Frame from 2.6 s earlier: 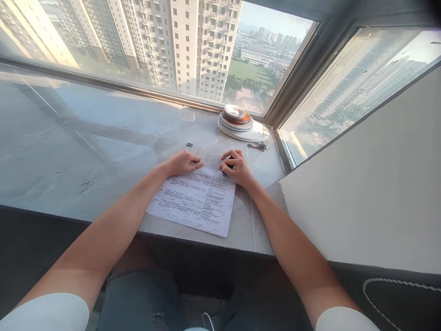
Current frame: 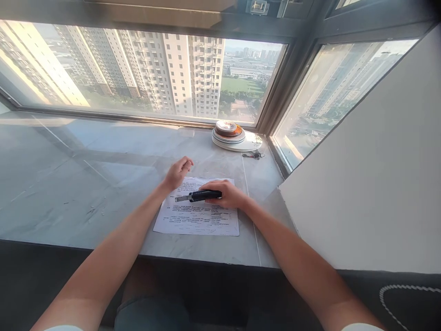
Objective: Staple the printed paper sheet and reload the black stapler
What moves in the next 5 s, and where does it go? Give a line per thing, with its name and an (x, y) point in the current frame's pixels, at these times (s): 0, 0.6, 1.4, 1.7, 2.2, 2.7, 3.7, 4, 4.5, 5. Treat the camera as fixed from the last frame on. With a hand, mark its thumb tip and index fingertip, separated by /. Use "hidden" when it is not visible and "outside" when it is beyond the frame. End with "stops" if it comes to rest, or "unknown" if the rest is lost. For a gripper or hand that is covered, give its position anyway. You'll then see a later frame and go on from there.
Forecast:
black stapler: (205, 195) (213, 172) (207, 193) (206, 195) (206, 195) (206, 195) (206, 195) (206, 195) (210, 192) (217, 181)
strip of staples: (187, 162) (187, 162) (187, 162) (187, 162) (187, 162) (187, 162) (185, 166) (186, 167) (189, 161) (195, 170)
strip of staples: hidden hidden (196, 168) (200, 174) (201, 175) (201, 178) (251, 173) stops
left hand: (191, 162)/(193, 167) (191, 158)/(201, 171) (197, 167)/(198, 168) (202, 177)/(201, 175) (202, 178)/(200, 176) (204, 179)/(202, 178) (182, 169)/(189, 166) (182, 169)/(188, 168) (191, 164)/(193, 162) (196, 169)/(203, 170)
right hand: (206, 199)/(199, 189) (216, 179)/(203, 176) (205, 200)/(201, 189) (209, 184)/(202, 179) (210, 182)/(201, 177) (209, 182)/(202, 181) (250, 173)/(247, 171) (224, 173)/(221, 174) (212, 195)/(207, 187) (220, 186)/(217, 177)

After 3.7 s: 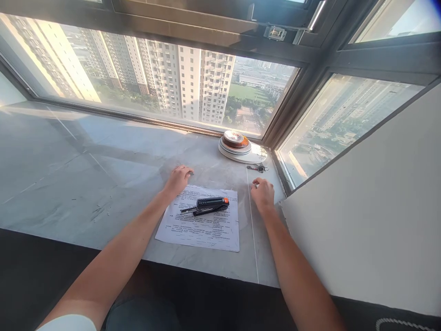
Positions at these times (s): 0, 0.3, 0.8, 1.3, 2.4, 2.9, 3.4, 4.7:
black stapler: (211, 205) (211, 205) (214, 202) (221, 191) (221, 191) (224, 189) (215, 198) (195, 204)
printed paper sheet: (200, 220) (200, 220) (200, 220) (200, 220) (200, 220) (200, 220) (200, 220) (231, 224)
strip of staples: (191, 173) (191, 173) (197, 170) (201, 179) (201, 188) hidden hidden hidden
left hand: (187, 175)/(194, 173) (188, 175)/(194, 174) (198, 172)/(200, 170) (203, 178)/(209, 179) (208, 192)/(208, 191) (203, 191)/(207, 187) (207, 204)/(211, 191) (190, 163)/(193, 176)
right hand: (253, 185)/(250, 184) (230, 185)/(226, 185) (216, 205)/(212, 197) (223, 196)/(221, 187) (224, 196)/(222, 186) (226, 194)/(224, 185) (217, 201)/(214, 192) (230, 197)/(241, 183)

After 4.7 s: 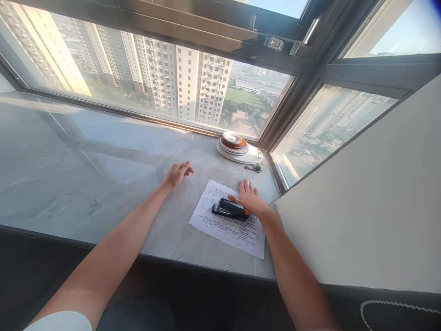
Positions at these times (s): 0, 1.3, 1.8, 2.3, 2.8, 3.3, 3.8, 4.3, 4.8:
black stapler: (231, 210) (231, 210) (231, 210) (231, 210) (217, 209) (213, 204) (214, 203) (215, 203) (217, 193)
printed paper sheet: (229, 220) (197, 206) (194, 209) (220, 221) (220, 219) (219, 212) stops
left hand: (190, 161)/(193, 174) (168, 152)/(172, 161) (166, 153)/(169, 162) (186, 159)/(188, 169) (204, 188)/(206, 188) (201, 189)/(203, 187) (200, 171)/(205, 178) (200, 170)/(207, 181) (192, 161)/(206, 169)
right hand: (228, 195)/(238, 182) (192, 183)/(189, 175) (193, 185)/(190, 174) (215, 193)/(212, 182) (216, 210)/(216, 205) (213, 209)/(208, 200) (222, 184)/(221, 195) (223, 184)/(218, 193) (216, 199)/(214, 190)

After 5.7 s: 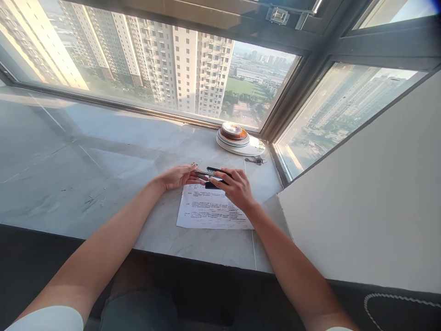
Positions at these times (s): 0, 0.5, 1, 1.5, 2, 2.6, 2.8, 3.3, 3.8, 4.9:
black stapler: (218, 177) (220, 182) (211, 195) (211, 195) (211, 195) (211, 195) (210, 195) (219, 178) stops
strip of staples: hidden (194, 168) (206, 173) (203, 175) (250, 170) (250, 173) stops
strip of staples: hidden hidden hidden hidden (194, 166) (194, 165) (193, 165) (199, 171) (199, 175) hidden
left hand: (197, 165)/(204, 172) (197, 167)/(200, 164) (203, 177)/(203, 166) (204, 178)/(204, 165) (190, 169)/(197, 164) (197, 165)/(201, 164) (199, 167)/(201, 165) (204, 171)/(203, 171) (206, 179)/(207, 176) (204, 183)/(205, 177)
right hand: (221, 181)/(208, 179) (217, 186)/(217, 181) (215, 186)/(206, 177) (215, 183)/(205, 173) (249, 168)/(248, 172) (235, 169)/(230, 168) (211, 202)/(206, 188) (218, 182)/(218, 175) stops

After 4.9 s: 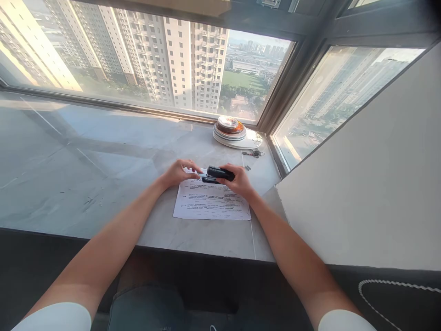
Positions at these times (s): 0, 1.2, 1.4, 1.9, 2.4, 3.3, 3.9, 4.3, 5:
black stapler: (218, 175) (237, 193) (240, 193) (240, 193) (240, 193) (240, 193) (220, 170) (224, 172) (228, 170)
printed paper sheet: (212, 198) (242, 203) (243, 201) (218, 191) (180, 192) (213, 195) (216, 193) (217, 203) (216, 202)
left hand: (201, 179)/(202, 173) (184, 151)/(190, 158) (181, 149)/(189, 157) (155, 140)/(153, 158) (142, 144)/(146, 162) (202, 167)/(204, 170) (205, 166)/(206, 168) (210, 171)/(208, 175) (208, 170)/(207, 174)
right hand: (215, 179)/(215, 172) (235, 198)/(234, 191) (251, 174)/(248, 175) (218, 168)/(221, 157) (182, 166)/(184, 153) (215, 164)/(212, 165) (220, 170)/(217, 162) (227, 168)/(221, 163) (226, 169)/(217, 166)

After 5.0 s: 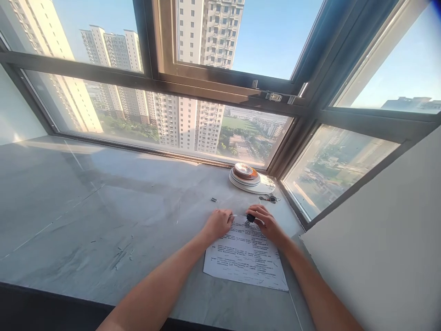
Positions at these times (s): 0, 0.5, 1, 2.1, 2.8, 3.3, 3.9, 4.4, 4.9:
black stapler: (252, 217) (254, 218) (254, 217) (261, 212) (258, 214) (262, 214) (259, 215) stops
right hand: (254, 218)/(245, 214) (252, 221)/(246, 218) (251, 218)/(245, 210) (255, 213)/(255, 207) (260, 211)/(256, 210) (260, 213)/(258, 210) (256, 220)/(255, 212) (258, 230)/(253, 208) (260, 223)/(252, 211)

